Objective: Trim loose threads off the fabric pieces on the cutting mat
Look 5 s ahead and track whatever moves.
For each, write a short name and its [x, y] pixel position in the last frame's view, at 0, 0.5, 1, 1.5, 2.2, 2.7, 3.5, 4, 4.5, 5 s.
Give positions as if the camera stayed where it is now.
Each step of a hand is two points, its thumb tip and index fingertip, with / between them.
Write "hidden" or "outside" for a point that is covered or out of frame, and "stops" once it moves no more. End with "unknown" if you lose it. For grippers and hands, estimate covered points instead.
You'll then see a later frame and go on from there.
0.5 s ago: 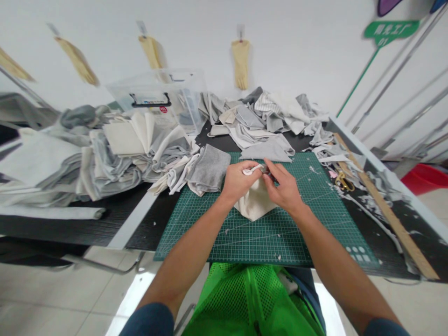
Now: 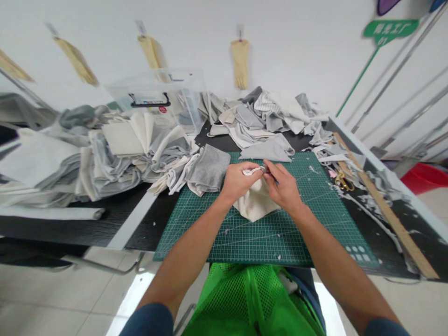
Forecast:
blue thread cutter: [270, 174] [270, 172] [270, 170] [277, 174] [275, 175] [274, 174] [275, 174] [283, 168] [282, 179] hidden
left hand: [262, 172]/[261, 170] [261, 172]/[261, 170] [263, 172]/[262, 169] [261, 169]/[261, 169] [262, 171]/[262, 168] [263, 171]/[262, 169] [264, 172]/[257, 169] [257, 164]/[252, 162] [261, 170]/[257, 166] [263, 172]/[258, 160]
right hand: [266, 176]/[262, 160] [267, 177]/[261, 162] [269, 174]/[262, 164] [270, 176]/[268, 165] [266, 177]/[264, 168] [267, 175]/[262, 169] [267, 176]/[263, 169] [277, 167]/[274, 164] [279, 178]/[280, 176] [259, 178]/[261, 179]

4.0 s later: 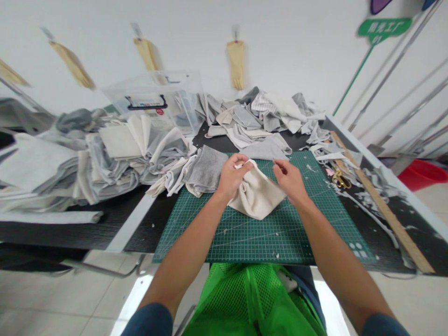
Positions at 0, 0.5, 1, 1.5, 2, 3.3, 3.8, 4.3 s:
blue thread cutter: [280, 167] [280, 178] hidden hidden hidden hidden hidden hidden
left hand: [254, 164]/[248, 162] [257, 169]/[254, 166] [260, 172]/[255, 161] [253, 175]/[248, 162] [254, 162]/[250, 172] [259, 173]/[252, 164] [266, 178]/[260, 183] [260, 168]/[260, 173]
right hand: [274, 167]/[271, 163] [277, 177]/[278, 175] [256, 177]/[258, 179] [267, 168]/[270, 165] [264, 171]/[264, 175] [262, 175]/[259, 172] [263, 177]/[265, 180] [264, 171]/[266, 179]

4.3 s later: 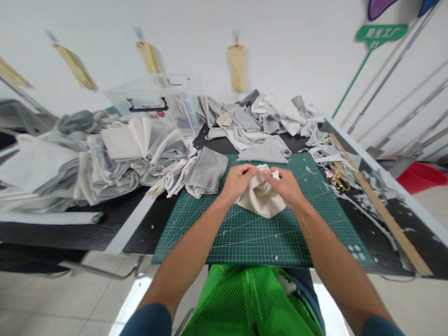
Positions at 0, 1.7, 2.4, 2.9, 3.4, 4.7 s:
cream fabric piece: [261, 195] [258, 183] [262, 196] [253, 182] [238, 185] [195, 162]
left hand: [259, 170]/[259, 175] [221, 157]/[223, 160] [249, 165]/[248, 167] [246, 174]/[244, 157] [239, 171]/[228, 153] [198, 169]/[200, 164]
right hand: [263, 173]/[265, 181] [288, 163]/[286, 170] [271, 164]/[270, 175] [267, 169]/[268, 165] [247, 180]/[256, 165] [204, 176]/[203, 171]

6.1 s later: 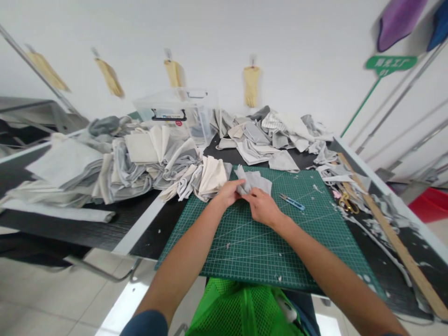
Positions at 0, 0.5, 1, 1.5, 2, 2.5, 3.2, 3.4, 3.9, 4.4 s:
grey fabric piece: [255, 183] [255, 195] [257, 219] [261, 209] [259, 211] [258, 222] [258, 221] [257, 221] [254, 217] [257, 219]
left hand: [247, 181]/[245, 183] [248, 196]/[252, 182] [256, 190]/[254, 185] [243, 179]/[245, 175] [245, 184]/[244, 174] [258, 192]/[254, 180] [256, 198]/[260, 182] [248, 191]/[251, 179] [242, 185]/[243, 177] [257, 198]/[251, 194]
right hand: [251, 203]/[241, 199] [263, 191]/[271, 178] [269, 200]/[268, 192] [289, 188]/[290, 193] [279, 193]/[283, 182] [262, 200]/[260, 196] [269, 200]/[267, 191] [272, 200]/[271, 201] [268, 201]/[267, 192] [261, 207]/[261, 197]

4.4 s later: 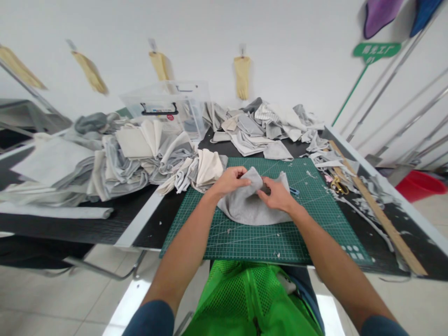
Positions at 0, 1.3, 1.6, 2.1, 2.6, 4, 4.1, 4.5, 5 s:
grey fabric piece: [254, 203] [258, 209] [258, 212] [257, 211] [258, 210] [268, 196] [269, 196] [275, 194] [272, 199]
blue thread cutter: [294, 191] [284, 173] [268, 181] [272, 180] [271, 180] [314, 165] [316, 165] [318, 170] [292, 177]
left hand: [253, 184]/[247, 181] [251, 178]/[247, 176] [257, 183]/[251, 180] [256, 180]/[252, 181] [255, 186]/[257, 179] [243, 197]/[243, 195] [242, 198]/[237, 196] [242, 189]/[240, 189] [250, 181]/[244, 189]
right hand: [258, 192]/[257, 184] [275, 175]/[277, 172] [257, 184]/[260, 182] [260, 181]/[263, 179] [258, 183]/[263, 186] [305, 161]/[301, 165] [307, 160]/[304, 164] [313, 167]/[314, 165] [296, 167]/[296, 159]

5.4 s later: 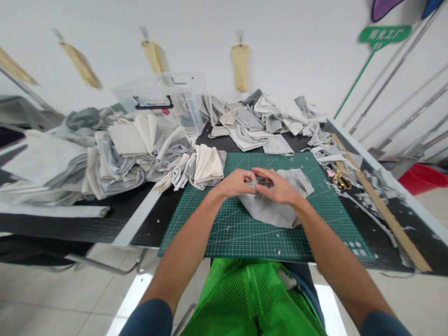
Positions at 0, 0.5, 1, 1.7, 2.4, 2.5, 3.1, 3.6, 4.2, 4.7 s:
blue thread cutter: [265, 181] [287, 173] [276, 173] [278, 178] [281, 183] [274, 183] [274, 178] [275, 178] [275, 179] [273, 182]
left hand: [258, 193]/[254, 188] [260, 180]/[259, 183] [254, 187]/[257, 174] [255, 187]/[257, 178] [252, 179]/[252, 178] [252, 173]/[250, 178] [254, 187]/[257, 172] [256, 169]/[254, 175] [265, 184]/[266, 175] [255, 176]/[259, 175]
right hand: [256, 189]/[252, 171] [274, 168]/[276, 177] [265, 176]/[269, 179] [266, 175]/[265, 179] [267, 186]/[262, 182] [261, 188]/[258, 182] [264, 175]/[262, 177] [264, 174]/[265, 176] [265, 175]/[266, 176] [266, 179]/[261, 179]

